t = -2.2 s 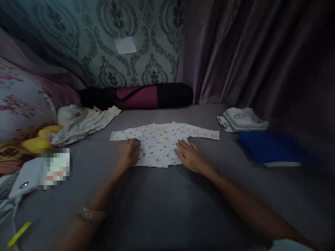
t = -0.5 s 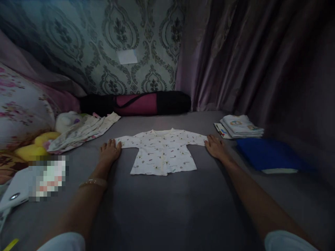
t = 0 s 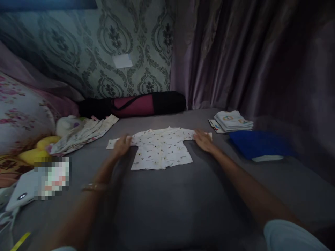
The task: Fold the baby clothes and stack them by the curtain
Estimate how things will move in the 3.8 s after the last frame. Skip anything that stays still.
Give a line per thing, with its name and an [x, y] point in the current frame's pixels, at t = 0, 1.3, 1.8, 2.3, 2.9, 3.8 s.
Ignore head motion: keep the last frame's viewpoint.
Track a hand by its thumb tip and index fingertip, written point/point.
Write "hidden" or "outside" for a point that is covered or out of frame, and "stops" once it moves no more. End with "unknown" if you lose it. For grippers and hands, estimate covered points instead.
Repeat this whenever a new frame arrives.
right hand: [194, 136]/[194, 132] [187, 176]/[181, 164] [195, 140]/[193, 143] [203, 129]/[204, 129] [175, 134]/[176, 130] [172, 137]/[170, 132]

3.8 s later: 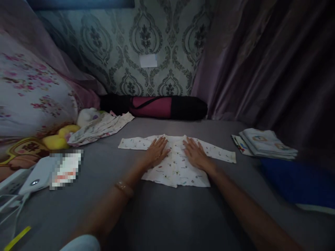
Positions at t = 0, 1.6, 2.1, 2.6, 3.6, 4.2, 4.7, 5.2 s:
left hand: [166, 151]/[165, 141] [186, 152]/[188, 148] [195, 147]/[195, 142] [195, 148]/[196, 141] [201, 150]/[200, 147] [184, 138]/[184, 138] [174, 146]/[170, 139] [168, 141]/[165, 135]
right hand: [187, 151]/[186, 143] [235, 155]/[235, 153] [234, 158]/[231, 156] [232, 136]/[233, 135] [211, 130]/[208, 128] unknown

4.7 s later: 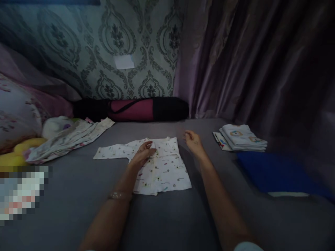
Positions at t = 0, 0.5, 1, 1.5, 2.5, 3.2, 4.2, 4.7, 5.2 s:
white patterned baby shirt: [159, 165] [158, 164] [157, 164] [157, 164] [157, 164] [157, 164] [156, 163] [156, 163] [152, 164]
left hand: [155, 148]/[153, 142] [150, 144]/[147, 138] [147, 148]/[152, 142] [148, 148]/[151, 144] [126, 144]/[125, 142] [97, 152]/[93, 154] unknown
right hand: [186, 135]/[182, 131] [183, 141]/[179, 139] [167, 146]/[172, 140] [168, 147]/[174, 140] [151, 151]/[153, 145] [143, 152]/[147, 145] [128, 149]/[135, 142] [128, 150]/[134, 142] [159, 136]/[155, 139]

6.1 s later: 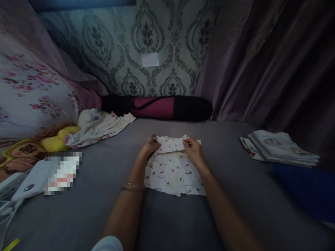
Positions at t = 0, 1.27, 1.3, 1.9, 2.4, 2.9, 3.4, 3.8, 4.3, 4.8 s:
left hand: [159, 145]/[157, 137] [157, 144]/[159, 140] [157, 144]/[159, 141] [158, 143]/[164, 139] [157, 142]/[161, 140] [160, 139]/[159, 139] [159, 138]/[159, 139] [159, 138]/[158, 137] [166, 146]/[164, 142] [166, 148]/[162, 142]
right hand: [185, 144]/[182, 143] [171, 159]/[172, 163] [171, 163]/[171, 166] [173, 166]/[165, 168] [181, 157]/[175, 159] [191, 146]/[190, 150] [191, 146]/[191, 149] [192, 146]/[193, 147] [170, 152]/[169, 144] [174, 151]/[180, 144]

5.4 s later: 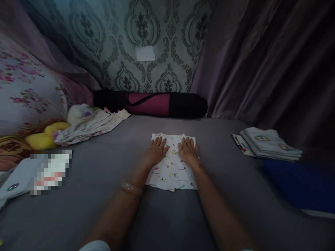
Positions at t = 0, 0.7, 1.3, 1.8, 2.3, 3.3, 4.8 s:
white patterned baby shirt: [174, 161] [174, 161] [174, 161] [174, 161] [174, 161] [173, 162] [175, 178]
right hand: [180, 144]/[184, 139] [169, 148]/[171, 141] [149, 141]/[153, 135] [147, 146]/[150, 138] [205, 161]/[202, 165] [207, 185]/[200, 182] [218, 206]/[205, 200]

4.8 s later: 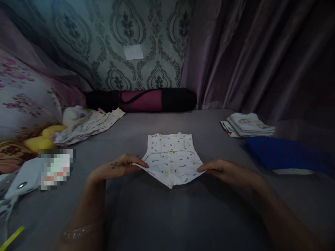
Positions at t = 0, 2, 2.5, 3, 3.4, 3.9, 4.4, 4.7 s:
white patterned baby shirt: [171, 158] [170, 142] stops
right hand: [207, 174]/[197, 172] [193, 145]/[195, 145] [174, 138]/[171, 136] [169, 143]/[168, 137] [172, 142]/[171, 137] [182, 140]/[181, 135] [185, 130]/[185, 126] [180, 141]/[181, 135]

